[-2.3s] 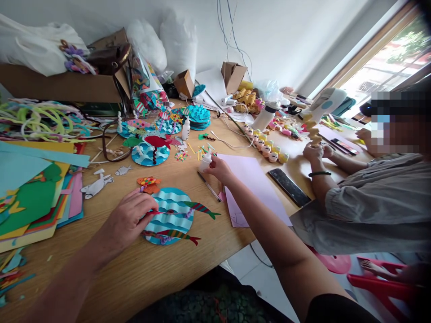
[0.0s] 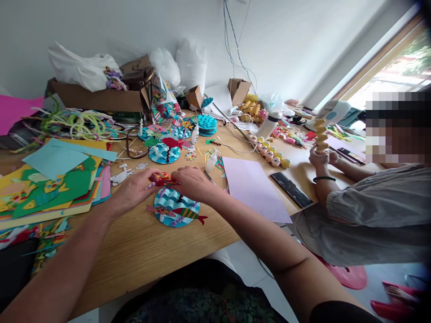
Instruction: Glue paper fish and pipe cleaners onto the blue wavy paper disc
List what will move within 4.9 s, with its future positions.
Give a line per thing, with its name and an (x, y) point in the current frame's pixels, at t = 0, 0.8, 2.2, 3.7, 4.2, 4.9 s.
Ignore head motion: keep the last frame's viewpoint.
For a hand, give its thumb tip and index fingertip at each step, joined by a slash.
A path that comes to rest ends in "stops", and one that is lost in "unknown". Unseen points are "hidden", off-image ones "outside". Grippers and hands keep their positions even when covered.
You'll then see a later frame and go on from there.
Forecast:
left hand: (162, 185)/(161, 177) (153, 201)/(161, 200) (152, 199)/(160, 197) (152, 198)/(159, 198) (145, 198)/(158, 196) (137, 198)/(149, 197)
right hand: (170, 186)/(174, 183) (165, 183)/(168, 184) (165, 183)/(168, 184) (159, 183)/(163, 185) (160, 181)/(163, 184) (167, 176)/(168, 178)

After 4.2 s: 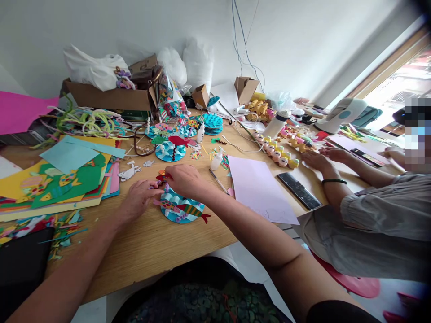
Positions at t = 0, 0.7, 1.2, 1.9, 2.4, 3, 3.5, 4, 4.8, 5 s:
striped paper fish with green tail: (168, 180) (174, 180) (173, 179) (185, 186) (186, 185) (185, 186) (185, 185) (185, 186) (197, 189) (197, 189)
left hand: (151, 194)/(164, 193) (144, 193)/(155, 193) (164, 179)/(167, 167) (158, 178)/(163, 169) (161, 178)/(168, 171) (162, 177)/(169, 170) (163, 178)/(169, 170) (166, 181)/(171, 172) (142, 185)/(148, 178) (138, 194)/(148, 192)
right hand: (166, 178)/(169, 181) (173, 173)/(174, 175) (175, 174)/(173, 176) (189, 186)/(191, 187) (192, 185)/(192, 187) (192, 184)/(191, 188) (191, 184)/(191, 187) (191, 185)/(189, 185) (220, 172)/(217, 173) (242, 181)/(237, 183)

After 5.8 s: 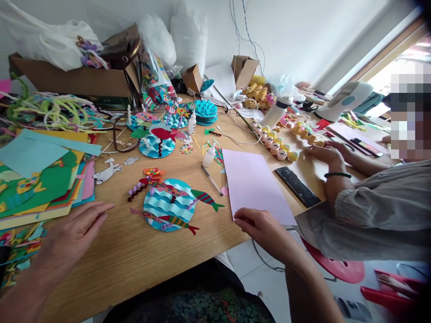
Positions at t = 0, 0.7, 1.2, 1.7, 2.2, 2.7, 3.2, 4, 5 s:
striped paper fish with green tail: (185, 193) (185, 193) (185, 193) (186, 193) (183, 195) (178, 198) stops
left hand: (107, 216)/(114, 207) (146, 263)/(157, 251) (173, 256)/(192, 241) (181, 241)/(194, 223) (182, 235)/(191, 221) (183, 236)/(192, 225) (183, 237)/(193, 226) (185, 234)/(191, 228) (182, 237)/(196, 223)
right hand: (238, 220)/(235, 225) (205, 228)/(195, 220) (206, 219)/(198, 213) (197, 209)/(191, 200) (190, 206)/(190, 210) (190, 208)/(191, 213) (190, 208)/(191, 214) (189, 208)/(187, 211) (192, 208)/(189, 206)

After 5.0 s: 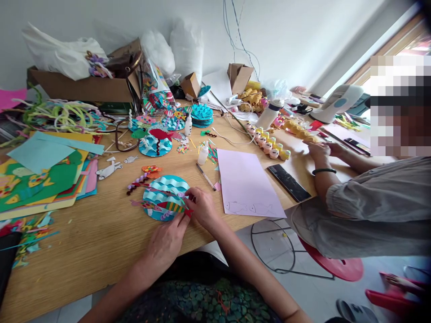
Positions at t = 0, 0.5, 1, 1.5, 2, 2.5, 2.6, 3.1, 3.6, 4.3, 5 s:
striped paper fish with green tail: (170, 193) (170, 194) (172, 193) (173, 191) (175, 190) (175, 188) (175, 188) (178, 188) (176, 188) (175, 191) (174, 191)
left hand: (176, 227)/(190, 215) (158, 241)/(172, 232) (162, 190)/(164, 190) (162, 184)/(162, 187) (163, 182)/(164, 186) (164, 182)/(164, 186) (163, 181)/(163, 186) (162, 180)/(161, 185) (161, 182)/(162, 186) (159, 185)/(168, 178) (148, 176)/(154, 166)
right hand: (185, 200)/(183, 198) (185, 198)/(182, 197) (183, 200)/(181, 196) (185, 196)/(186, 200) (186, 198)/(186, 200) (182, 194)/(182, 191) (184, 192)/(183, 192) (185, 194)/(184, 194) (181, 196)/(181, 190) (183, 199)/(185, 191) (190, 200)/(190, 191)

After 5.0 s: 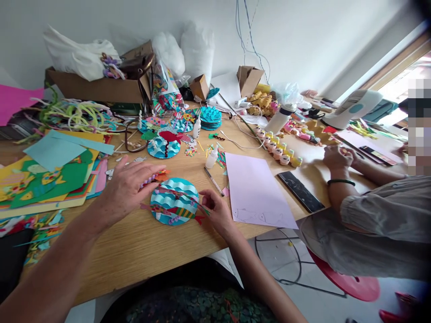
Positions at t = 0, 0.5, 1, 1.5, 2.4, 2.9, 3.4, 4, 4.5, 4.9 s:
striped paper fish with green tail: (182, 196) (181, 197) (181, 193) (185, 189) (183, 191) (183, 191) (174, 186) (174, 182) stops
left hand: (159, 180)/(165, 170) (160, 193)/(165, 187) (165, 186)/(166, 189) (164, 183)/(165, 187) (164, 186)/(167, 182) (162, 186)/(164, 182) (168, 188)/(167, 184) (171, 183)/(168, 183) (170, 185)/(170, 178) (169, 184)/(168, 179)
right hand: (198, 206)/(198, 196) (210, 200)/(204, 193) (191, 203)/(189, 200) (195, 198)/(195, 200) (206, 207)/(201, 194) (212, 187)/(208, 182) (171, 189)/(174, 185) (172, 184)/(176, 184) stops

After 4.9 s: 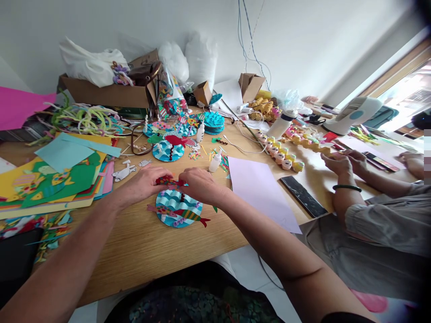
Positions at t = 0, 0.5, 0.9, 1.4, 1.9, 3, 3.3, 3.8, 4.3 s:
striped paper fish with green tail: (178, 183) (182, 183) (190, 189) (189, 189) (186, 191) stops
left hand: (176, 186)/(174, 181) (173, 187)/(173, 178) (160, 182)/(160, 174) (152, 252)/(159, 243) (180, 253)/(191, 245) (181, 250)/(190, 245) (177, 251)/(188, 246) (159, 243)/(169, 236) (148, 205)/(149, 198)
right hand: (178, 187)/(181, 186) (179, 185)/(180, 183) (214, 173)/(211, 176) (203, 208)/(205, 209) (198, 207)/(200, 208) (197, 206)/(198, 210) (198, 206)/(198, 208) (198, 205)/(199, 204) (199, 203)/(202, 206)

